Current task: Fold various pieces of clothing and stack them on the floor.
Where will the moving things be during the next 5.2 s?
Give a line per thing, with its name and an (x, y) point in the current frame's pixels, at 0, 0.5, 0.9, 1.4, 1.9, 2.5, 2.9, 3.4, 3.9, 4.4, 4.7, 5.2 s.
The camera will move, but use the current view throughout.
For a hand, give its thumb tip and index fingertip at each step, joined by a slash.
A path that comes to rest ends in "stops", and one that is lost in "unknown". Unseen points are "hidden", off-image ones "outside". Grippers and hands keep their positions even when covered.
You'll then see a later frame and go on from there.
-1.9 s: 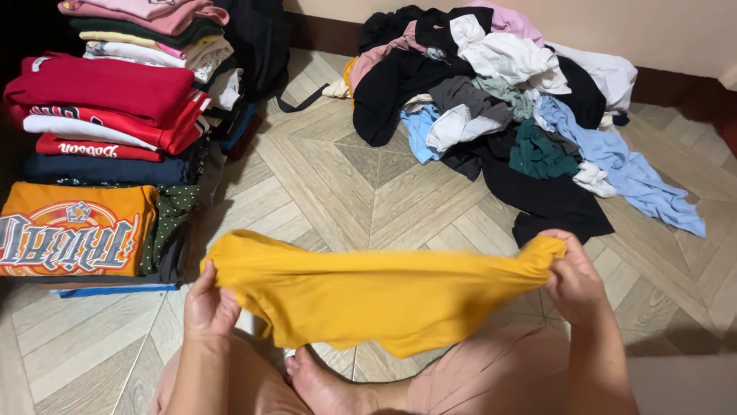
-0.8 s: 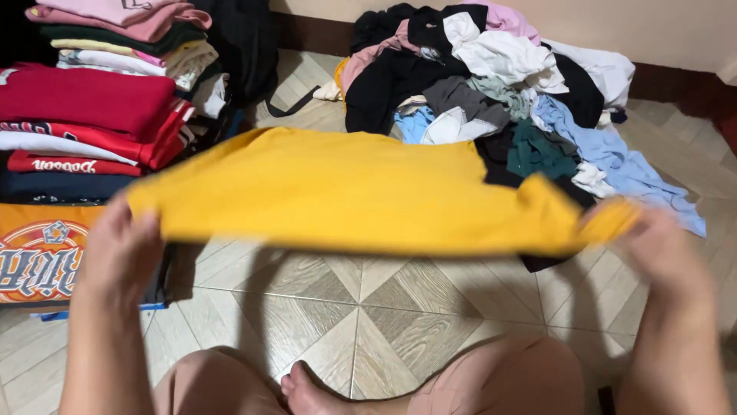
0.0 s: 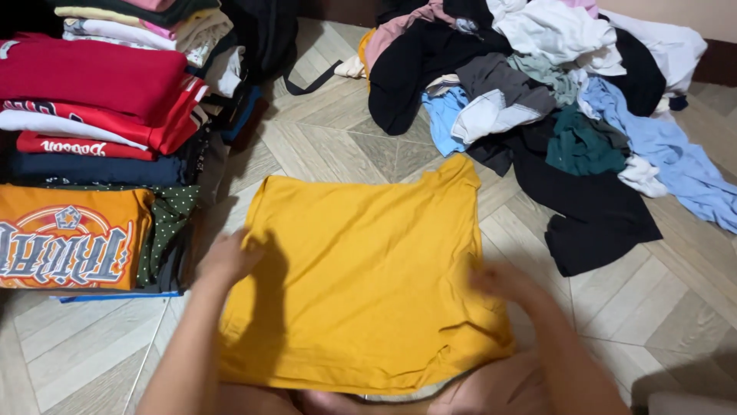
mustard yellow T-shirt: (363, 282) (380, 274) (371, 278) (378, 278) (381, 280) (418, 259) (434, 249) (445, 132) (395, 250) (393, 258) stops
left hand: (263, 251)/(246, 226) (276, 190)/(273, 176) (248, 178)/(232, 184) (296, 242)/(275, 221) (270, 241)/(253, 245) (223, 225)/(225, 191) (199, 176)/(195, 150) (170, 112)/(147, 84) (249, 302)/(247, 296) (239, 320)/(249, 310) (392, 275)/(392, 270) (479, 255)/(477, 254)
right hand: (474, 282)/(480, 289) (474, 260)/(485, 259) (485, 252)/(492, 256) (543, 234)/(547, 242) (500, 219)/(511, 221) (646, 200)/(651, 193) (695, 180)/(707, 166) outside (577, 281)/(569, 277) (554, 325)/(547, 318) (506, 261)/(498, 244) (489, 254)/(496, 251)

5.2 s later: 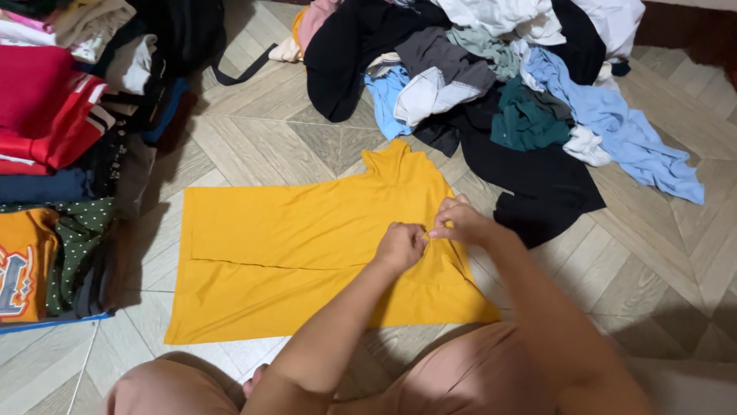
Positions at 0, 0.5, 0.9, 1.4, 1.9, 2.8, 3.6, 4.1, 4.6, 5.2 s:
mustard yellow T-shirt: (334, 254) (336, 256) (332, 260) (334, 256) (334, 255) (335, 253) (339, 272) stops
left hand: (423, 240)/(422, 238) (397, 251)/(392, 241) (387, 277)/(399, 275) (398, 267)/(391, 271) (318, 222)/(319, 215) (211, 220)/(203, 206) (275, 260)/(260, 236) (287, 255)/(262, 232) (418, 243)/(429, 216) (401, 262)/(401, 254)
right hand: (434, 237)/(441, 233) (452, 237)/(459, 232) (463, 261)/(459, 256) (463, 256)/(471, 247) (465, 194)/(469, 194) (444, 152)/(451, 149) (449, 209)/(464, 218) (468, 204)/(477, 211) (437, 238)/(444, 230) (478, 260)/(474, 251)

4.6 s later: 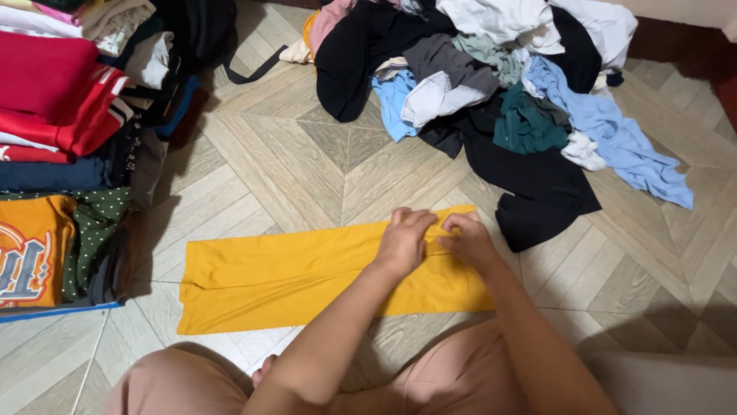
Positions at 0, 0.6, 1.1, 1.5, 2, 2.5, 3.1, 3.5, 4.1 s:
mustard yellow T-shirt: (336, 274) (339, 271) (337, 273) (339, 272) (336, 271) (336, 271) (335, 276) (316, 276) (366, 270)
left hand: (422, 243)/(433, 217) (405, 262)/(404, 253) (407, 270)/(412, 265) (406, 267)/(404, 257) (397, 244)/(374, 216) (255, 260)/(224, 240) (189, 271)/(175, 279) (171, 263)/(174, 254) (337, 270)/(341, 242)
right hand: (439, 240)/(447, 232) (479, 261)/(475, 253) (475, 260)/(476, 248) (480, 257)/(481, 246) (464, 224)/(465, 219) (425, 239)/(429, 226) (431, 232)/(452, 215) (349, 275)/(364, 250) (378, 247)/(375, 242)

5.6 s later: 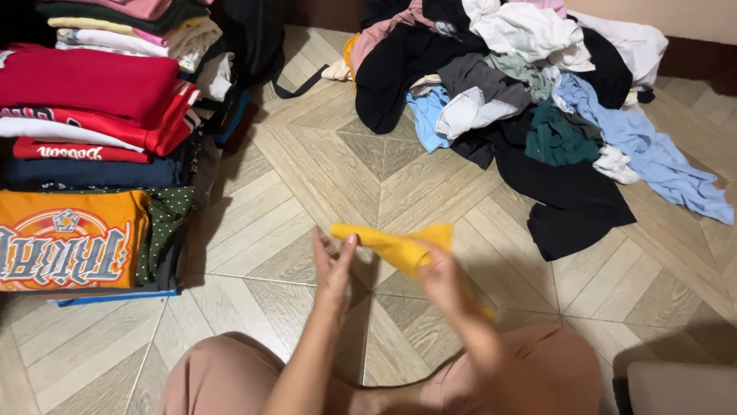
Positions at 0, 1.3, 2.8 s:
mustard yellow T-shirt: (405, 254) (374, 259) (374, 272)
left hand: (353, 238)/(315, 226) (341, 256)/(352, 255) (347, 281)/(332, 275)
right hand: (417, 265)/(407, 244) (412, 249)/(397, 246) (397, 270)/(414, 264)

